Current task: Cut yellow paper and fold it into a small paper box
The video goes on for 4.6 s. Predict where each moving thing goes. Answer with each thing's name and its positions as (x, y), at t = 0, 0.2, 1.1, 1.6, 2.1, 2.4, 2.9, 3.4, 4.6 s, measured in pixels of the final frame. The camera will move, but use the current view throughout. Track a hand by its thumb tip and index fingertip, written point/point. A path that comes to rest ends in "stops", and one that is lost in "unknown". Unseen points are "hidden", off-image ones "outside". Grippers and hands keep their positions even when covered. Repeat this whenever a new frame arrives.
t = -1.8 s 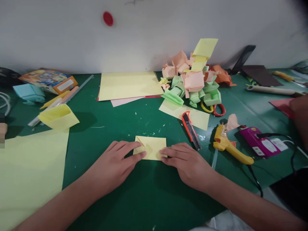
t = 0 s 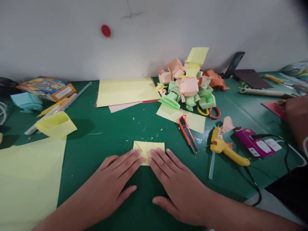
small folded yellow paper: (149, 153) (149, 153) (150, 155) (150, 159) (149, 160) (151, 160) (150, 159) (149, 161) (148, 163)
left hand: (135, 181)/(145, 161) (133, 185)/(145, 163) (142, 153)/(147, 144) (138, 153)/(142, 155) (131, 169)/(145, 157) (144, 183)/(153, 161) (143, 186)/(153, 161) (143, 189)/(153, 163) (127, 165)/(134, 157)
right hand: (154, 196)/(148, 160) (155, 196)/(149, 160) (157, 157)/(150, 146) (161, 155)/(156, 158) (165, 173)/(155, 163) (168, 173)/(153, 162) (161, 169)/(152, 165) (158, 169)/(153, 167) (160, 153)/(154, 156)

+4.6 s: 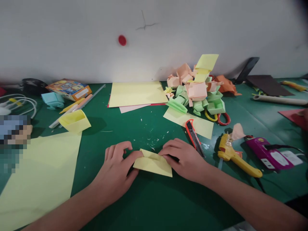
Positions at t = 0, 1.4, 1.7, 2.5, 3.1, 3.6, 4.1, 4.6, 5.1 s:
left hand: (133, 163)/(140, 155) (136, 171)/(141, 171) (132, 165)/(140, 170) (135, 159)/(140, 153) (130, 153)/(137, 146) (130, 156)/(134, 154) (131, 156)/(135, 150) (133, 155)/(137, 151) (134, 162)/(136, 159)
right hand: (166, 154)/(159, 156) (169, 156)/(157, 156) (167, 154)/(160, 151) (164, 163)/(160, 161) (166, 162)/(153, 158) (166, 163)/(155, 165) (161, 164)/(156, 167) (177, 178)/(177, 181) (171, 182)/(167, 180)

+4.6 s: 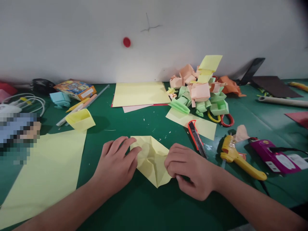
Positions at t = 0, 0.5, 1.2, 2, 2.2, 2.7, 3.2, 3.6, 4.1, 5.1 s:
small folded yellow paper: (154, 161) (153, 161) (153, 160) (152, 152) (154, 150) (157, 148) (159, 146) (155, 143) (156, 143) (158, 147)
left hand: (135, 154)/(139, 150) (137, 160)/(138, 157) (136, 169)/(146, 156) (137, 159)/(139, 156) (136, 155)/(138, 156) (140, 154)/(147, 152) (147, 161)/(156, 149) (152, 174)/(156, 152) (150, 174)/(153, 148) (144, 164)/(144, 154)
right hand: (179, 176)/(179, 180) (173, 180)/(169, 179) (170, 177)/(155, 179) (168, 163)/(164, 166) (172, 154)/(174, 163) (172, 151)/(177, 157) (173, 148)/(171, 149) (162, 168)/(156, 156) (171, 166)/(165, 161) (178, 162)/(173, 158)

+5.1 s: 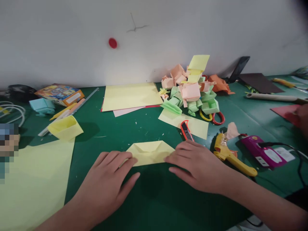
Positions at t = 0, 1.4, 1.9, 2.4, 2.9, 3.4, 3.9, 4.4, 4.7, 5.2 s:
small folded yellow paper: (150, 153) (156, 161) (151, 168) (146, 176) (146, 174) (148, 178) (150, 176) (150, 180) (150, 185) (148, 186)
left hand: (136, 173)/(137, 162) (151, 151)/(146, 146) (143, 155)/(146, 159) (121, 174)/(142, 170) (129, 183)/(138, 173) (122, 185)/(136, 176) (121, 184)/(133, 173) (125, 175)/(141, 174) (120, 189)/(137, 180) (129, 193)/(141, 180)
right hand: (171, 169)/(166, 163) (163, 151)/(161, 137) (162, 160)/(159, 162) (174, 179)/(155, 174) (177, 170)/(158, 175) (183, 174)/(160, 175) (180, 166)/(168, 162) (175, 172)/(167, 170) (179, 171)/(168, 171) (156, 183)/(147, 172)

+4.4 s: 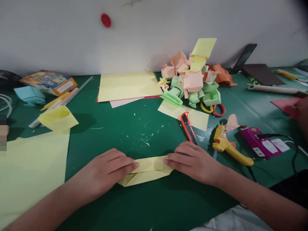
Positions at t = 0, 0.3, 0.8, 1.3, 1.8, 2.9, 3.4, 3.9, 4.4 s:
small folded yellow paper: (149, 171) (148, 175) (146, 177) (144, 179) (144, 179) (138, 182) (137, 172) (145, 172) (146, 170)
left hand: (124, 167)/(140, 166) (118, 180)/(136, 171) (127, 184)/(139, 171) (119, 180)/(138, 172) (118, 180)/(138, 171) (113, 181)/(138, 175) (111, 181)/(127, 163) (133, 170)/(141, 163) (140, 174)/(141, 166)
right hand: (174, 163)/(166, 161) (178, 161)/(167, 162) (155, 174)/(145, 163) (154, 177)/(141, 160) (152, 185)/(145, 175) (155, 205)/(140, 177) (162, 186)/(148, 172) (166, 178)/(152, 164) (184, 169)/(170, 154)

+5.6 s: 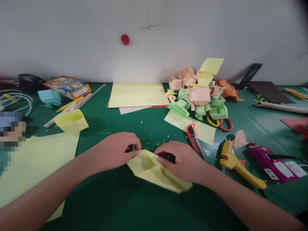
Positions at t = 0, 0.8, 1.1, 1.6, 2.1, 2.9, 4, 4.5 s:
small folded yellow paper: (155, 171) (160, 165) (164, 163) (164, 165) (165, 168) (171, 170) (172, 167) (170, 167)
left hand: (138, 150)/(137, 154) (151, 138)/(145, 138) (154, 140)/(149, 141) (153, 145)/(156, 139) (161, 148)/(161, 147) (158, 151)/(165, 145) (164, 149)/(159, 138) (160, 146)/(159, 150)
right hand: (160, 157)/(156, 158) (164, 148)/(160, 148) (167, 148)/(163, 149) (167, 148)/(163, 150) (167, 149)/(168, 148) (166, 151)/(171, 153) (169, 148)/(177, 154) (172, 146)/(174, 149)

